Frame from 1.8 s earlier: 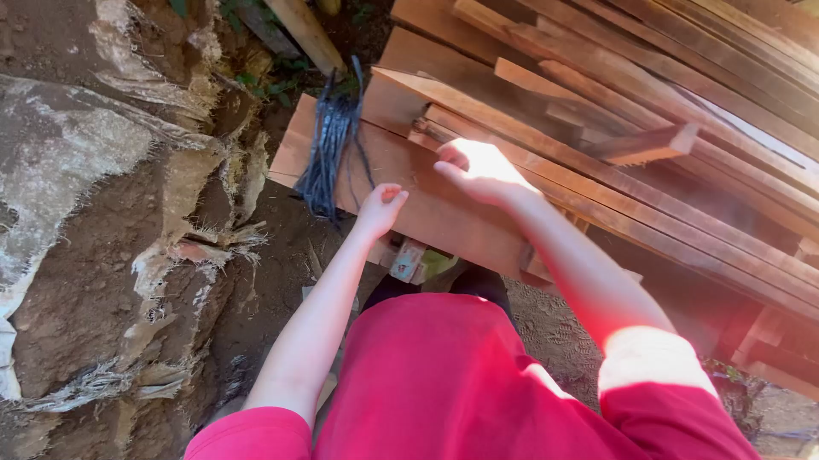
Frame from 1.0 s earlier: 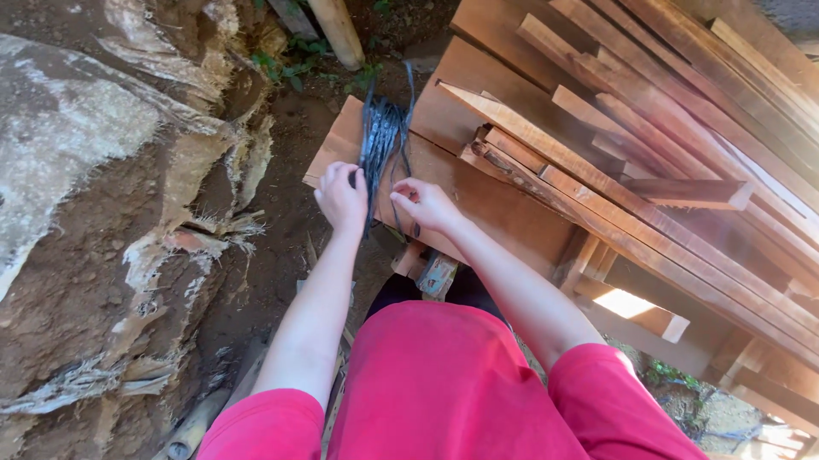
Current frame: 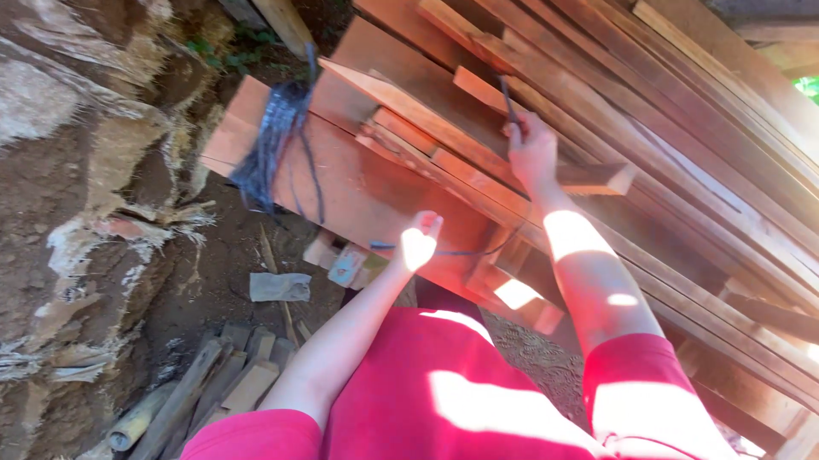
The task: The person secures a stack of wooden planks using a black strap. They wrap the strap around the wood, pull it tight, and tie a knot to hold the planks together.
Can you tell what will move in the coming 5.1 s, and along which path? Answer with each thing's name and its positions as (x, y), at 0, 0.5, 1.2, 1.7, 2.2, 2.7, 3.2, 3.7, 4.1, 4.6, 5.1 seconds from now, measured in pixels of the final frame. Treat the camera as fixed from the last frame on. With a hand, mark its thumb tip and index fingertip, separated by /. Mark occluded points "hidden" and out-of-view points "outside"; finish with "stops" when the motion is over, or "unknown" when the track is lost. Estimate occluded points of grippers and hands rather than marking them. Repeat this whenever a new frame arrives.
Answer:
black plastic strap: (522, 160) (523, 214) (521, 217) (501, 268) (519, 242) (499, 204) (503, 152) (500, 171) (495, 171) (492, 187) (499, 196)
left hand: (440, 219)/(435, 215) (419, 202)/(445, 205) (437, 211)/(441, 208) (455, 223)/(452, 228) (508, 225)/(499, 229) (489, 217)/(496, 223) (511, 194)/(510, 197) (528, 187)/(525, 193) (526, 173)/(512, 179) (498, 192)/(494, 191) (498, 192)/(493, 194)
right hand: (514, 128)/(509, 121) (485, 148)/(482, 154) (484, 145)/(483, 148) (551, 225)/(531, 203) (549, 218)/(529, 213) (533, 167)/(517, 168) (520, 177)/(509, 187) (526, 178)/(520, 181) (518, 189)/(519, 195) (517, 181)/(521, 181) (517, 199)/(516, 191)

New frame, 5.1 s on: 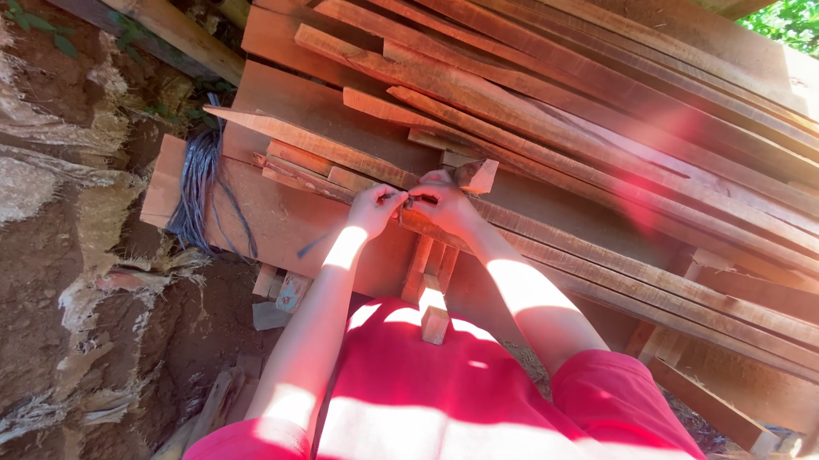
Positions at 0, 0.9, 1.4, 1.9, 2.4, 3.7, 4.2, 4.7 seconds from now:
black plastic strap: (403, 202) (405, 191) (393, 171) (396, 192) (391, 179) (391, 184) (407, 166) (425, 171)
left hand: (406, 198)/(405, 200) (403, 196)/(394, 215) (398, 156)/(388, 145) (389, 220)/(344, 206) (406, 184)/(404, 190) (410, 201)/(393, 186) (412, 174)/(408, 178) (421, 190)/(419, 205)
right hand: (416, 204)/(411, 197) (412, 159)/(417, 169) (413, 161)/(417, 168) (411, 161)/(415, 169) (413, 160)/(417, 169) (416, 159)/(418, 166) (425, 154)/(424, 161) (417, 157)/(425, 168)

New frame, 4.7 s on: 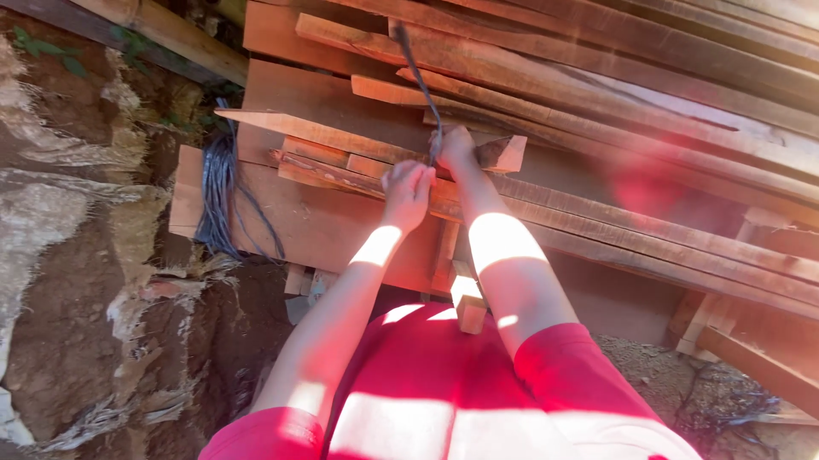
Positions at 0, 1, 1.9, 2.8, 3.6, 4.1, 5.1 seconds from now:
black plastic strap: (435, 151) (425, 181) (428, 174) (431, 168) (436, 165) (431, 149) (439, 151)
left hand: (433, 169)/(432, 186) (439, 201)/(436, 205) (436, 195)/(430, 205) (436, 186)/(430, 204) (433, 187)/(430, 206) (418, 117)/(422, 136) (426, 155)/(428, 155)
right hand: (425, 137)/(435, 148) (430, 158)/(440, 162) (433, 156)/(435, 163) (428, 147)/(431, 154) (447, 142)/(447, 157) stops

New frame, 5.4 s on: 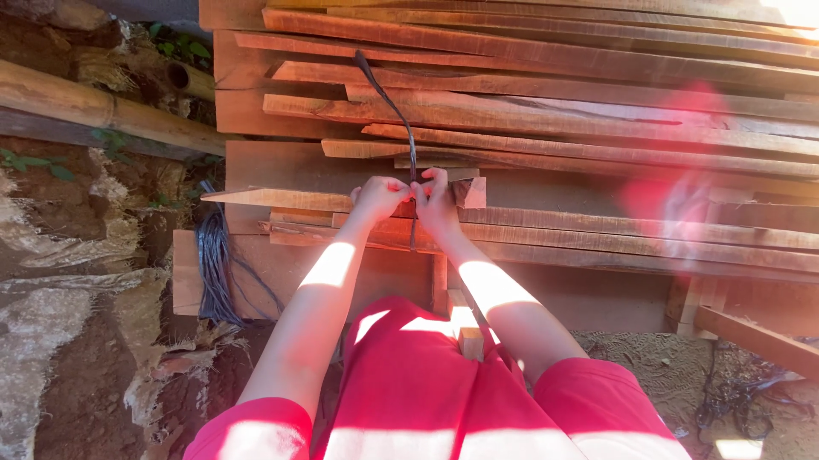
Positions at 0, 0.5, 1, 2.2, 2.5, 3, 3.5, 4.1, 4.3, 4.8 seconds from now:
black plastic strap: (413, 189) (414, 195) (415, 198) (406, 198) (411, 204) (414, 200) (408, 203) (412, 203) (396, 193) (396, 193)
left hand: (408, 191)/(410, 195) (407, 197)/(407, 198) (409, 194)/(409, 200) (416, 181)/(409, 183) (415, 178)/(411, 178) (414, 165)/(417, 175) (408, 168)/(407, 174) (408, 158)/(404, 168) (394, 166)/(387, 154) (326, 241)/(319, 228)
right hand: (416, 187)/(425, 178) (415, 198)/(417, 198) (416, 202)/(418, 200) (420, 204)/(420, 207) (428, 218)/(429, 225) (429, 197)/(418, 196) (415, 212)/(418, 217) (414, 221)/(413, 203) (400, 232)/(410, 189) (368, 226)/(367, 188)

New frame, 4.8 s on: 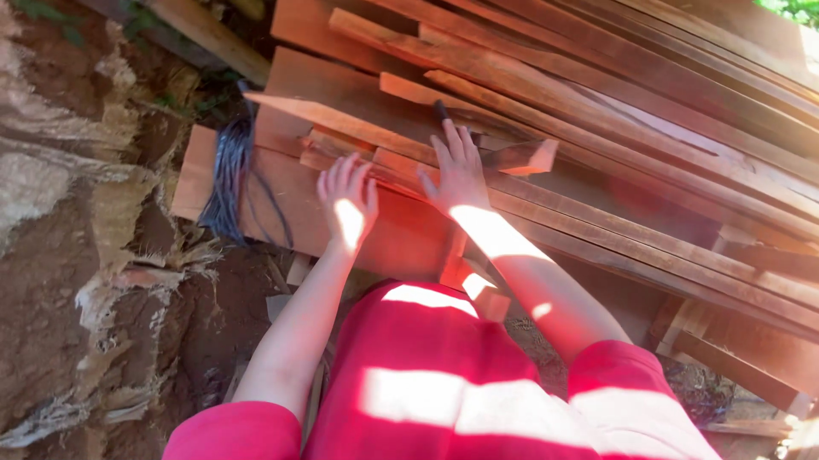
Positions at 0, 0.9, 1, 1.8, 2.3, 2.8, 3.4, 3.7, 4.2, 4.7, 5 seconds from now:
black plastic strap: hidden hidden hidden (239, 175) (289, 149) (449, 180) (693, 235) (708, 251) (707, 253) (707, 246) (703, 267)
left hand: (373, 181)/(371, 166) (244, 193)/(237, 194) (221, 192)/(213, 192) (244, 208)/(241, 205) (208, 201)/(219, 193) (357, 196)/(371, 202) (585, 182)/(564, 167) (634, 296)/(660, 239) (615, 287)/(653, 240) stops
right hand: (420, 177)/(434, 138) (279, 210)/(282, 204) (280, 210)/(284, 205) (247, 171)/(264, 166) (286, 145)/(274, 142) (460, 200)/(436, 179) (682, 251)/(672, 239) (700, 256)/(702, 250) (704, 256)/(699, 254) (706, 258)/(710, 246) (715, 268)/(707, 269)

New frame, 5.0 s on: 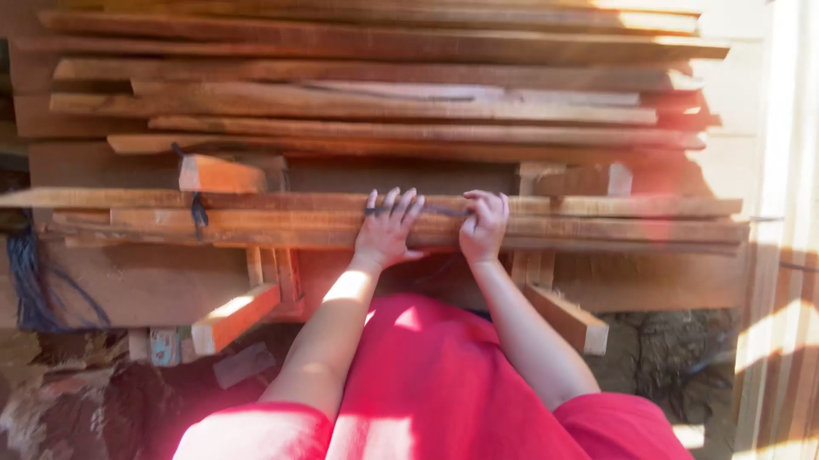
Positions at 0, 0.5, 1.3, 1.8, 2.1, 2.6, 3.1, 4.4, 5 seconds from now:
black plastic strap: (463, 215) (438, 287) (437, 225) (450, 212) (458, 192) (461, 245) (461, 248) (464, 193) (464, 178)
left hand: (421, 255)/(423, 198) (425, 254)/(425, 197) (451, 202)/(439, 204) (461, 209)/(444, 205) (467, 190)/(462, 192) (462, 199)/(466, 192) (463, 200)/(464, 195) (466, 190)/(465, 204) (465, 184)/(460, 201)
right hand: (476, 211)/(466, 215) (444, 284)/(450, 294) (451, 248)/(446, 248) (445, 252)/(444, 257) (444, 260)/(441, 262) (459, 233)/(456, 243) (458, 230)/(457, 246) (457, 143)/(458, 160) (461, 210)/(467, 194)

